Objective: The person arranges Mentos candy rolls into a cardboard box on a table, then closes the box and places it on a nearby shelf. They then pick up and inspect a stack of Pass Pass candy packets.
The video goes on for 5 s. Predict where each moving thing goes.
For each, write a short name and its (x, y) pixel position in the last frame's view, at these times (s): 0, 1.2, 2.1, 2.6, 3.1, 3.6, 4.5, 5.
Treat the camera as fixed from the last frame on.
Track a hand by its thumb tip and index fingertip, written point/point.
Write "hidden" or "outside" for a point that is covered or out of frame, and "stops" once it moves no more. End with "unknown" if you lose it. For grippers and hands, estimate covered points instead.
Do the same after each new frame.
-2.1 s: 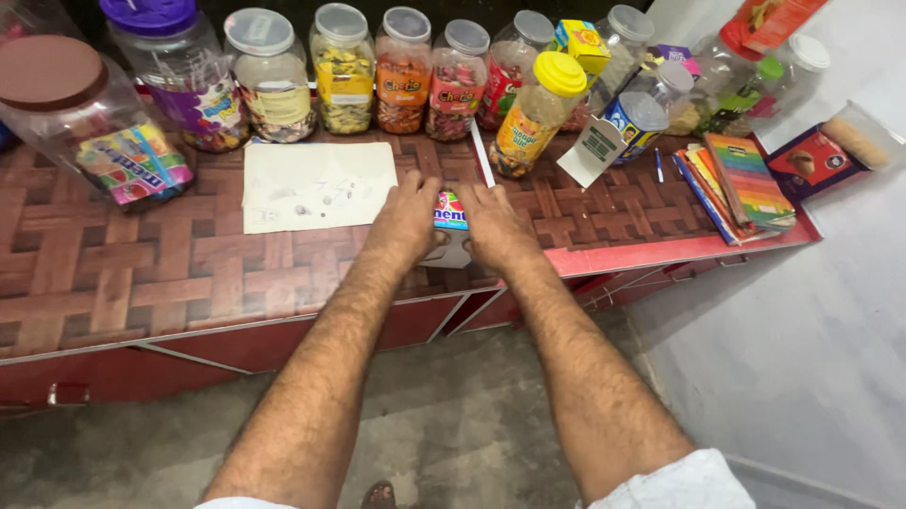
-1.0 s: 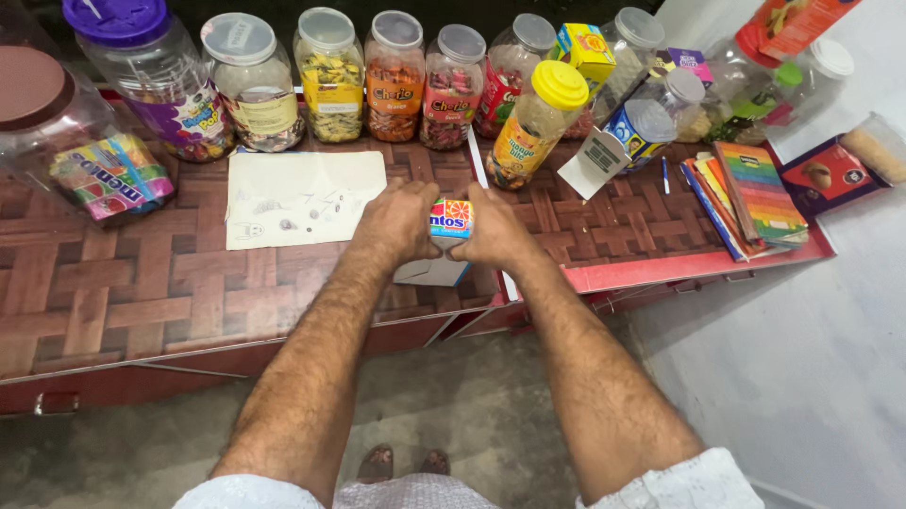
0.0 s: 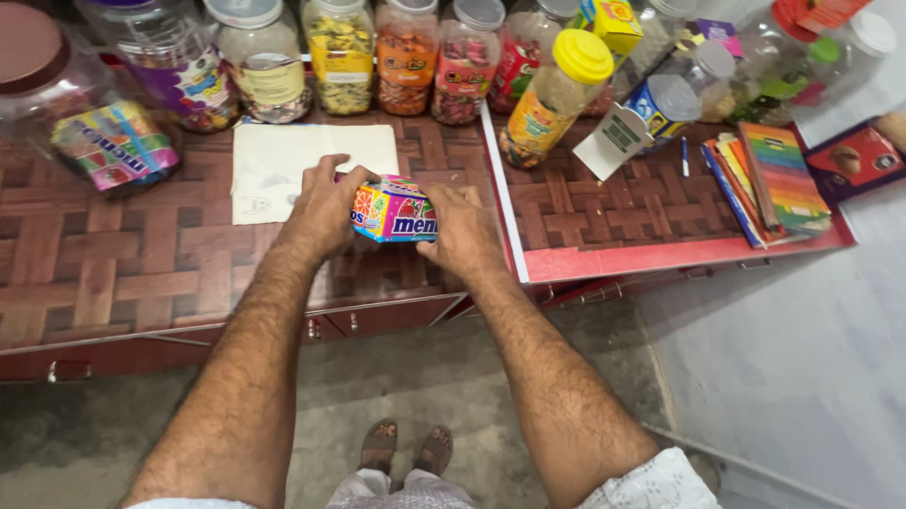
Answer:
colorful striped Mentos box: (392, 209) (496, 218) (716, 204) (755, 185) (776, 150) (774, 142) (783, 126) (749, 104)
clear plastic biscuit container: (892, 127) (892, 127) (892, 127) (892, 127) (892, 127) (892, 127) (841, 121) (792, 92)
left hand: (368, 243)/(376, 175) (480, 201)/(471, 184) (737, 176)/(714, 197) (775, 136)/(738, 141) (782, 97)/(756, 107) (789, 99)/(740, 107) (792, 83)/(741, 91) (761, 59)/(721, 66)
right hand: (422, 248)/(425, 190) (547, 225)/(535, 202) (777, 190)/(747, 198) (811, 156)/(809, 168) (842, 128)/(846, 138) (830, 122)/(842, 129) (901, 127)/(885, 147) (845, 103)/(825, 111)

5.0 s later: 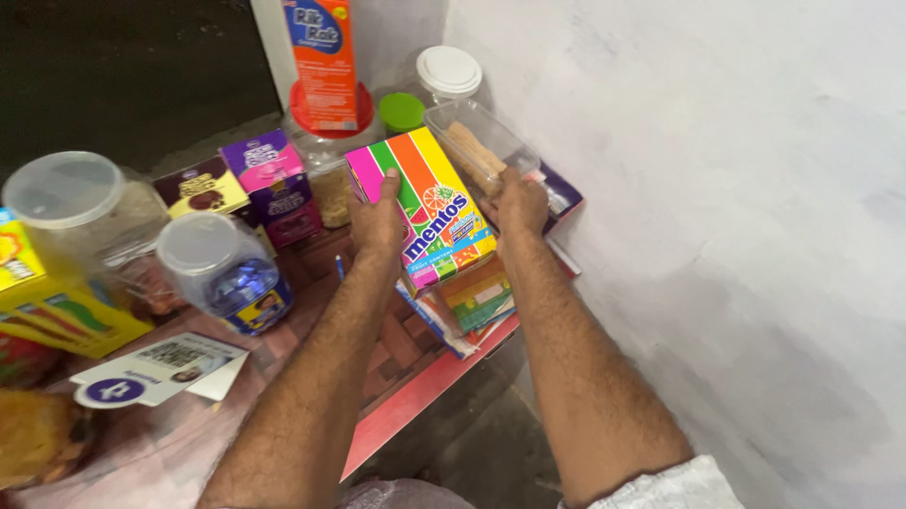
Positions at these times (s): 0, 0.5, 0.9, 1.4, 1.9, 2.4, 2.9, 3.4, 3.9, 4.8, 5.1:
colorful striped Mentos box: (420, 209) (411, 227) (429, 211) (483, 145) (518, 126) (523, 123) (527, 120) (536, 115) (536, 105) (543, 104) (551, 104)
clear plastic biscuit container: (478, 148) (481, 203) (457, 190) (424, 173) stops
left hand: (392, 172)/(374, 180) (383, 189)/(352, 188) (408, 174)/(383, 184) (452, 132)/(432, 154) (491, 135)/(494, 153) (501, 133)/(503, 159) (496, 124)/(456, 116) (496, 137)/(491, 101) (501, 138)/(501, 113) (504, 143)/(510, 114) (514, 144)/(518, 113)
right hand: (505, 169)/(498, 176) (490, 224)/(529, 225) (479, 187)/(482, 206) (510, 166)/(539, 137) (509, 190)/(528, 133) (504, 160)/(521, 131) (508, 160)/(533, 118) (520, 173)/(547, 122) (512, 160)/(541, 112) (536, 167)/(536, 133) (528, 179)/(548, 133)

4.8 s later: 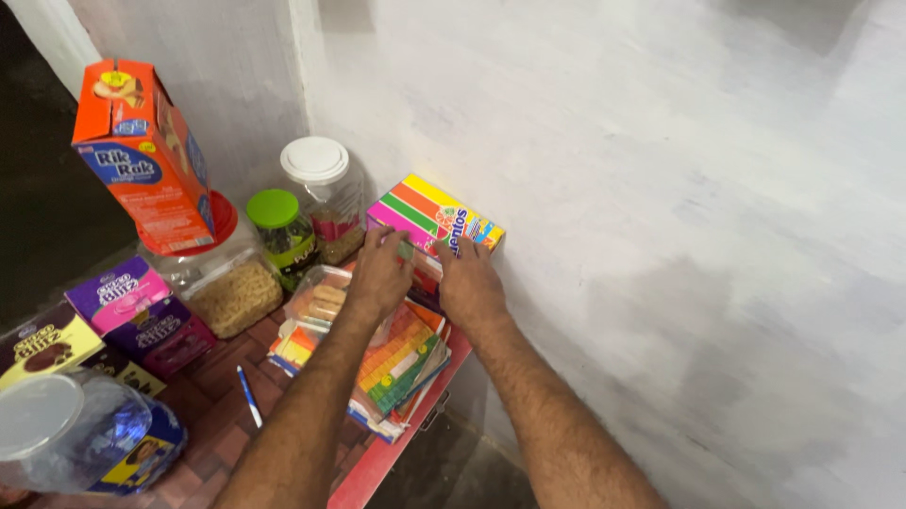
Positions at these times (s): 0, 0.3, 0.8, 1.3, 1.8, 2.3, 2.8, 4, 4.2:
colorful striped Mentos box: (433, 223) (441, 224) (461, 226) (467, 246) (467, 246) (467, 246) hidden hidden hidden
left hand: (409, 262)/(407, 233) (418, 263)/(414, 231) (436, 271)/(433, 233) (517, 347)/(518, 299) (635, 480)/(641, 421) outside outside unknown
right hand: (448, 278)/(438, 245) (443, 292)/(449, 243) (461, 295)/(477, 237) (544, 376)/(562, 315) outside/(713, 481) outside outside unknown

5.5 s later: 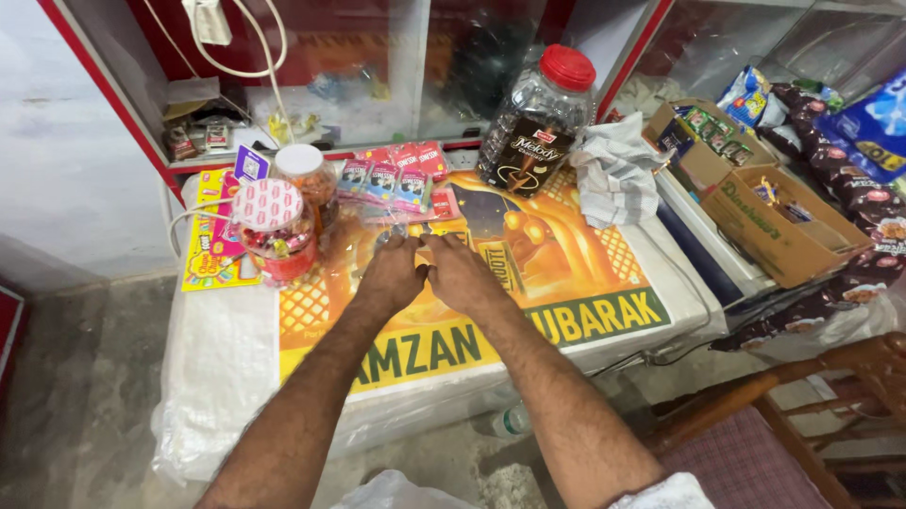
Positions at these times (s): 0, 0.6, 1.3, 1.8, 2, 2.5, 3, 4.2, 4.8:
Pass Pass packet sheet with green header: (384, 184) (384, 184) (374, 169) (372, 162) (374, 167) (404, 171) (439, 207) (416, 238) (421, 242)
left hand: (424, 270)/(417, 242) (421, 216)/(413, 193) (400, 204)/(381, 184) (395, 201)/(378, 176) (393, 191)/(377, 166) (395, 197)/(392, 155) (406, 227)/(425, 195) (422, 261)/(416, 216) (431, 253)/(408, 209)
right hand: (430, 269)/(427, 235) (426, 211)/(419, 186) (399, 194)/(411, 174) (397, 173)/(397, 174) (398, 171)/(400, 172) (419, 167)/(420, 168) (456, 182)/(442, 194) (405, 231)/(437, 209) (416, 215)/(432, 208)

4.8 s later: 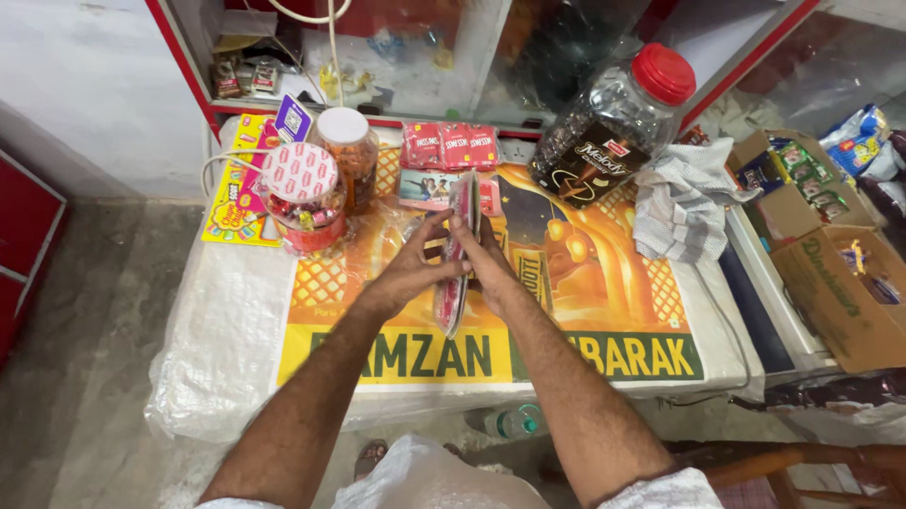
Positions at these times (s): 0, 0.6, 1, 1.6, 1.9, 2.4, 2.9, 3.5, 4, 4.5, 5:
Pass Pass packet sheet with green header: (459, 252) (452, 262) (466, 267) (467, 262) (466, 263) (486, 256) (494, 190) (489, 180) (515, 110) (494, 123) (477, 167)
left hand: (468, 269)/(450, 210) (423, 254)/(396, 232) (453, 277)/(420, 242) (435, 231)/(435, 241) (504, 244)/(490, 226) (528, 304)/(516, 226) (476, 117)/(487, 107) (470, 87)/(485, 98) outside (441, 13)/(454, 39) (468, 60)/(482, 65)
right hand: (460, 222)/(476, 210) (502, 228)/(495, 224) (510, 224)/(501, 228) (519, 220)/(504, 223) (508, 213)/(495, 216) (531, 218)/(529, 206) (563, 148)/(543, 149) (497, 173)/(560, 145) (569, 75)/(581, 72) (560, 89)/(586, 88) (476, 122)/(491, 81)

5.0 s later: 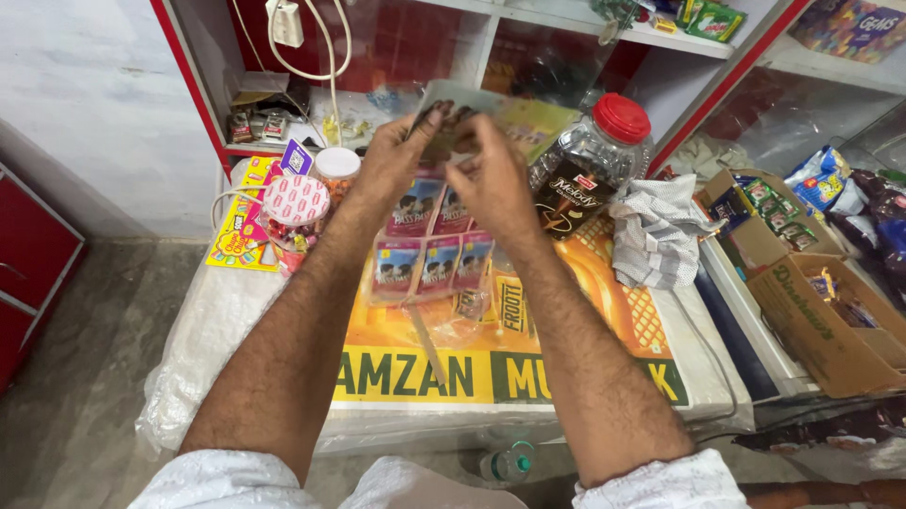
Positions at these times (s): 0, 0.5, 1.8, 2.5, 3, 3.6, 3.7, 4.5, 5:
Pass Pass packet sheet with green header: (446, 202) (432, 194) (462, 178) (458, 211) (446, 217) (451, 224) (449, 229) (445, 241) (448, 241)
left hand: (435, 115)/(451, 120) (395, 100)/(418, 118) (400, 100)/(375, 95) (419, 163)/(410, 136) (410, 161)/(396, 137) (425, 182)/(406, 141) (419, 184)/(394, 151) (428, 209)/(360, 143) (427, 207)/(375, 151)
right hand: (443, 164)/(454, 131) (431, 187)/(460, 114) (530, 120)/(525, 97) (519, 168)/(520, 145) (508, 184)/(553, 134) (519, 175)/(538, 162) (510, 180)/(527, 165) (489, 202)/(492, 191) (493, 200)/(496, 189)

